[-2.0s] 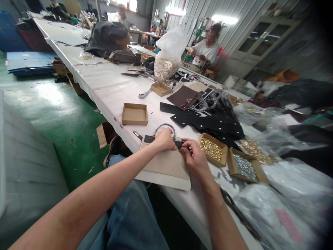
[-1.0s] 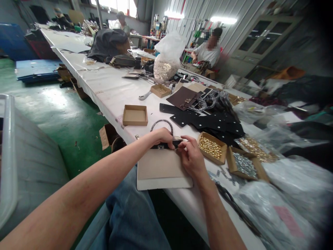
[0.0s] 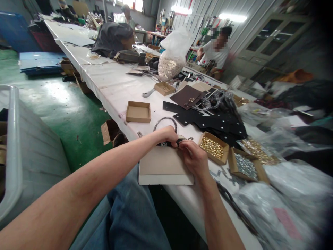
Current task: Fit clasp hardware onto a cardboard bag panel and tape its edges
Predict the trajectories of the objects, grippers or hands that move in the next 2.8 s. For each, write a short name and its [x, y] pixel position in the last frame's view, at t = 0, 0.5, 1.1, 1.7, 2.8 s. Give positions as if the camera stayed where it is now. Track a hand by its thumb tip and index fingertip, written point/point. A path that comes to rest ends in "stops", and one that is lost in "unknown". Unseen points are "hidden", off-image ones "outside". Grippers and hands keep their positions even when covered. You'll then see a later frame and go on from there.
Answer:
right hand: [183, 147]/[179, 147] [182, 148]/[180, 149] [182, 145]/[179, 140] [183, 145]/[181, 139] [184, 146]/[182, 137]

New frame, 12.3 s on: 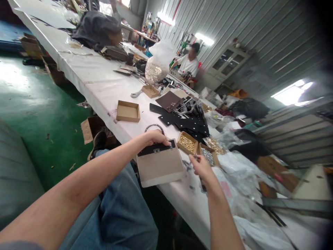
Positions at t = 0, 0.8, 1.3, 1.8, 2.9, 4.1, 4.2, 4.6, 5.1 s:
beige bag panel with black trim and handle: [160, 163] [166, 170] [161, 182] [158, 186] [172, 172] [177, 161] stops
small silver clasp loop: [172, 144] hidden hidden hidden [195, 161] [191, 150] stops
left hand: [172, 147]/[167, 145] [170, 166]/[173, 162] [162, 183]/[168, 178] [153, 180]/[158, 183] [144, 152]/[141, 143] [166, 141]/[157, 144] [165, 142]/[157, 144] [168, 143]/[170, 138] [169, 142]/[168, 140]

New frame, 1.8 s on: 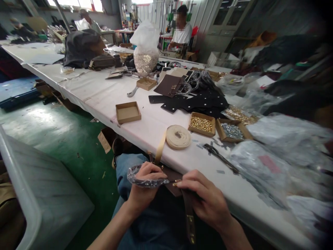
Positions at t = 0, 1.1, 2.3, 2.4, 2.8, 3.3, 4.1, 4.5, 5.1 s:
beige bag panel with black trim and handle: [169, 182] [184, 162] [190, 148] [191, 147] [193, 148] [194, 148] [193, 145] [191, 149] [190, 149]
small silver clasp loop: hidden [208, 144] [204, 131] [204, 131] [208, 131] [206, 129] [199, 128] [200, 129] [202, 130]
small silver clasp loop: hidden hidden hidden hidden hidden hidden hidden [187, 138] [174, 134]
left hand: [163, 177]/[169, 179] [144, 151]/[140, 142] [171, 131]/[163, 137] [171, 132]/[163, 137] [174, 132]/[176, 126] [175, 131]/[175, 129] [173, 132]/[170, 133] [175, 134]/[173, 137] [175, 141]/[173, 138]
right hand: [187, 190]/[179, 187] [207, 147]/[211, 139] [203, 133]/[210, 129] [203, 133]/[210, 129] [212, 132]/[225, 124] [252, 179]/[246, 178] [225, 176]/[224, 178] [193, 139]/[189, 139] [178, 137]/[172, 133]

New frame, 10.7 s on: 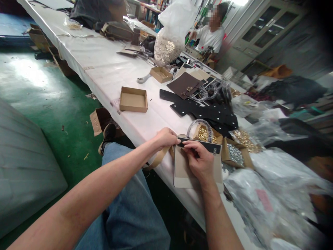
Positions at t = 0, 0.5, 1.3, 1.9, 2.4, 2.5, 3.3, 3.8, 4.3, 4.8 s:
beige bag panel with black trim and handle: [196, 164] [196, 165] [194, 164] [194, 164] [194, 164] [193, 164] [194, 164] [196, 164] [201, 168] [204, 167]
small silver clasp loop: [215, 150] [215, 150] [214, 150] [213, 150] [213, 149] [213, 149] [212, 149] [215, 149] [227, 149] [223, 148]
left hand: [181, 143]/[178, 143] [182, 144]/[178, 144] [180, 143]/[176, 145] [179, 143]/[176, 145] [179, 143]/[174, 146] [179, 143]/[175, 146] [179, 143]/[174, 146] [184, 148]/[176, 146] [191, 151]/[182, 148] [188, 148]/[183, 146]
right hand: [187, 148]/[185, 148] [186, 148]/[185, 148] [185, 144]/[182, 142] [186, 147]/[184, 146] [184, 142]/[184, 141] [183, 142]/[183, 140] [185, 144]/[183, 142] [182, 144]/[184, 142] [215, 159]/[212, 151] [230, 190]/[229, 173]

